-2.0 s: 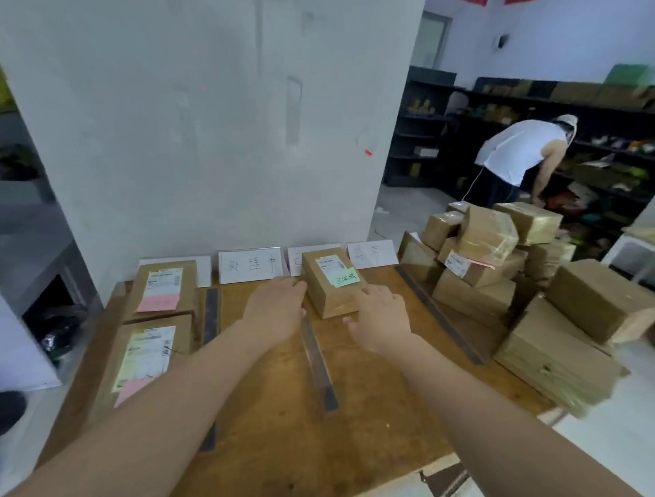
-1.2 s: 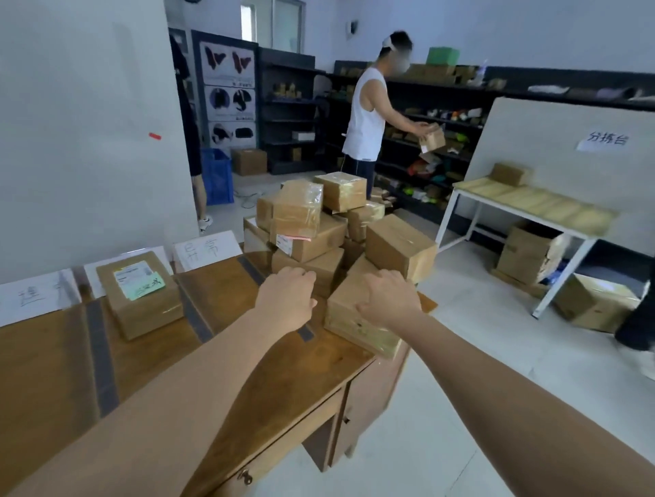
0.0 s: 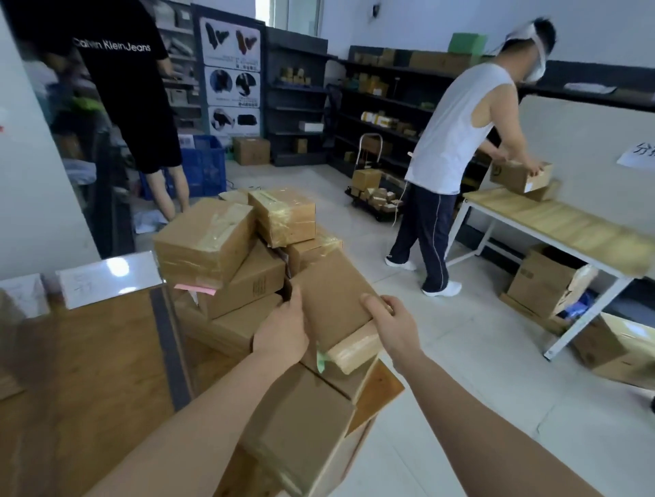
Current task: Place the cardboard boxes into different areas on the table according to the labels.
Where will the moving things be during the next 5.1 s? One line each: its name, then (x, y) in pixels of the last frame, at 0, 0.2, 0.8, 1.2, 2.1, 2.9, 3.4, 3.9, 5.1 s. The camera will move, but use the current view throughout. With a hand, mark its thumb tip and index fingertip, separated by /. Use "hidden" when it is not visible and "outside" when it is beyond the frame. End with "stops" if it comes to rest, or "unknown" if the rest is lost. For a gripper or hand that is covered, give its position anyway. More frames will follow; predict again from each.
small cardboard box with green 异常 note: (336, 305) (337, 311) (305, 331) (300, 335) (52, 395) (96, 327) (102, 305) (99, 300) (97, 310)
left hand: (300, 320)/(298, 281) (295, 316)/(288, 300) (310, 329)/(284, 330) (287, 339)/(265, 326) outside (67, 331)/(59, 319) (80, 309)/(71, 302) (75, 306)/(76, 302) (179, 354)/(170, 315)
right hand: (363, 295)/(369, 300) (374, 304)/(368, 318) (326, 316)/(325, 318) (323, 327)/(319, 319) (93, 381)/(98, 370) (126, 313)/(118, 318) (126, 296)/(129, 291) (121, 291)/(127, 288) (232, 351)/(236, 330)

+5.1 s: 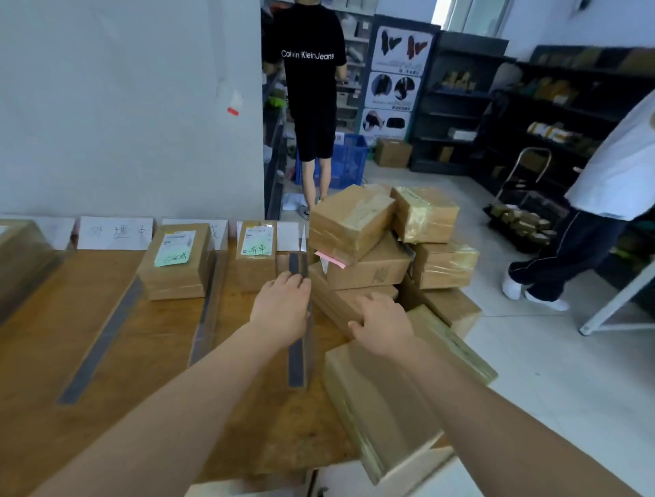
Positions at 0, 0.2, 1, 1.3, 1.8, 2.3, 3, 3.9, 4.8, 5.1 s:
cardboard box with green 待处理 note: (381, 408) (381, 408) (373, 402) (376, 410) (364, 422) (378, 429) (379, 440) (264, 463) outside outside
left hand: (310, 304)/(310, 271) (334, 329)/(337, 292) (358, 436)/(345, 402) (355, 449)/(340, 411) (349, 419)/(335, 409) (346, 460)/(323, 400) (364, 460)/(352, 429) outside outside outside
right hand: (349, 319)/(355, 303) (376, 337)/(377, 320) (373, 426)/(402, 397) (354, 463)/(398, 400) (390, 440)/(386, 427) (419, 432)/(407, 431) (428, 441)/(413, 445) outside/(324, 464) outside outside

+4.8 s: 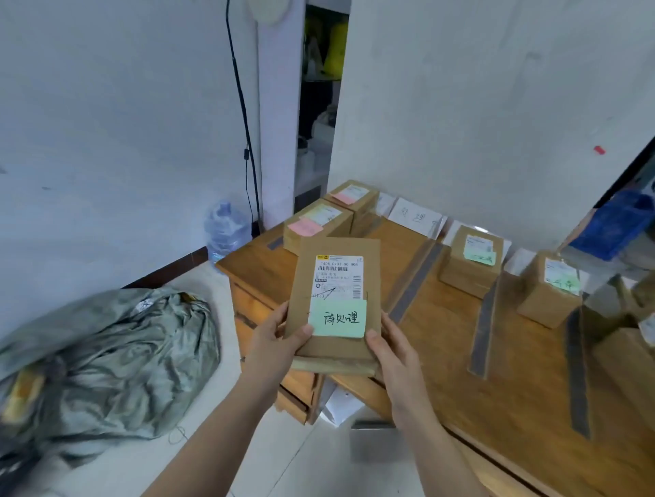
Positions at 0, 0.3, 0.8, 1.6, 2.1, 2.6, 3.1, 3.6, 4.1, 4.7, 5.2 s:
cardboard box with green 待处理 note: (336, 303) (303, 274) (277, 261) (278, 267) (279, 265) (270, 260) stops
left hand: (309, 327)/(306, 301) (276, 282)/(275, 261) (250, 258)/(253, 243) (250, 257)/(255, 245) (256, 249)/(258, 234) (328, 243)/(341, 219) (449, 308)/(468, 284) (622, 414)/(648, 382) outside outside outside
right hand: (364, 332)/(373, 308) (321, 287)/(334, 272) (285, 263)/(300, 255) (276, 269)/(285, 265) (276, 263)/(295, 259) (340, 258)/(361, 247) (471, 330)/(499, 320) (647, 453)/outside outside outside outside

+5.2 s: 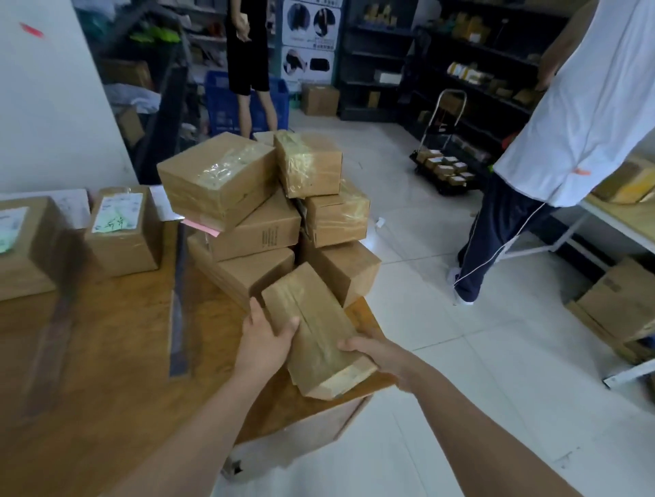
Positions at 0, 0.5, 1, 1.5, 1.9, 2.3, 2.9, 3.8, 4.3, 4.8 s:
cardboard box with green 处理中 note: (315, 330) (314, 344) (309, 354) (276, 334) (163, 332) outside outside outside outside outside
left hand: (296, 312)/(254, 292) (281, 371)/(289, 335) (296, 388)/(281, 375) (260, 393)/(234, 364) (98, 435)/(55, 403) outside outside outside outside outside
right hand: (332, 340)/(347, 333) (354, 347)/(342, 339) (350, 342)/(333, 358) (321, 361)/(323, 341) (193, 379)/(207, 346) outside outside outside outside outside

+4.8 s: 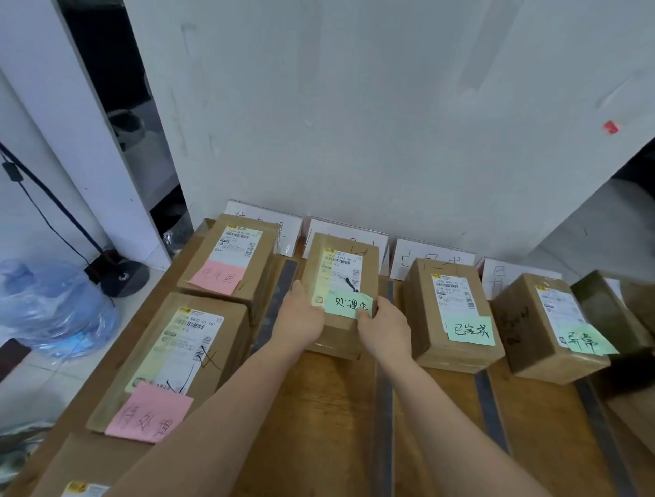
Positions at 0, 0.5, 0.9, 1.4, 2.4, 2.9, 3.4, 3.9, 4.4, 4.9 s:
cardboard box with green 处理中 note: (340, 294) (335, 295) (335, 293) (337, 280) stops
left hand: (314, 305)/(305, 282) (314, 310)/(301, 283) (322, 310)/(315, 276) (353, 318)/(352, 281) outside/(634, 454) outside outside outside outside outside
right hand: (361, 305)/(365, 305) (345, 312)/(356, 301) (351, 307)/(364, 284) (385, 316)/(396, 283) outside outside outside outside outside outside

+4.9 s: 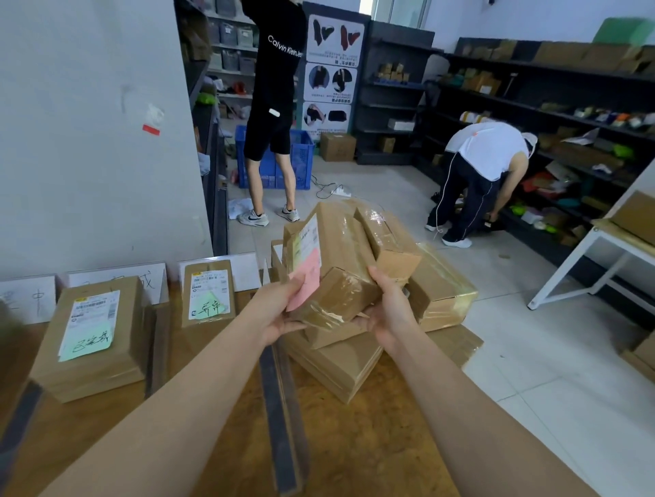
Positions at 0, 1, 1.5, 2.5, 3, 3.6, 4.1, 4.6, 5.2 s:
cardboard box with pink 待处理 note: (330, 263) (291, 263) (229, 309) outside outside outside outside outside outside
left hand: (305, 276)/(307, 285) (258, 286)/(257, 267) (188, 351)/(176, 322) unknown
right hand: (365, 270)/(357, 271) (328, 276)/(334, 272) (275, 332)/(290, 302) outside outside outside outside outside outside

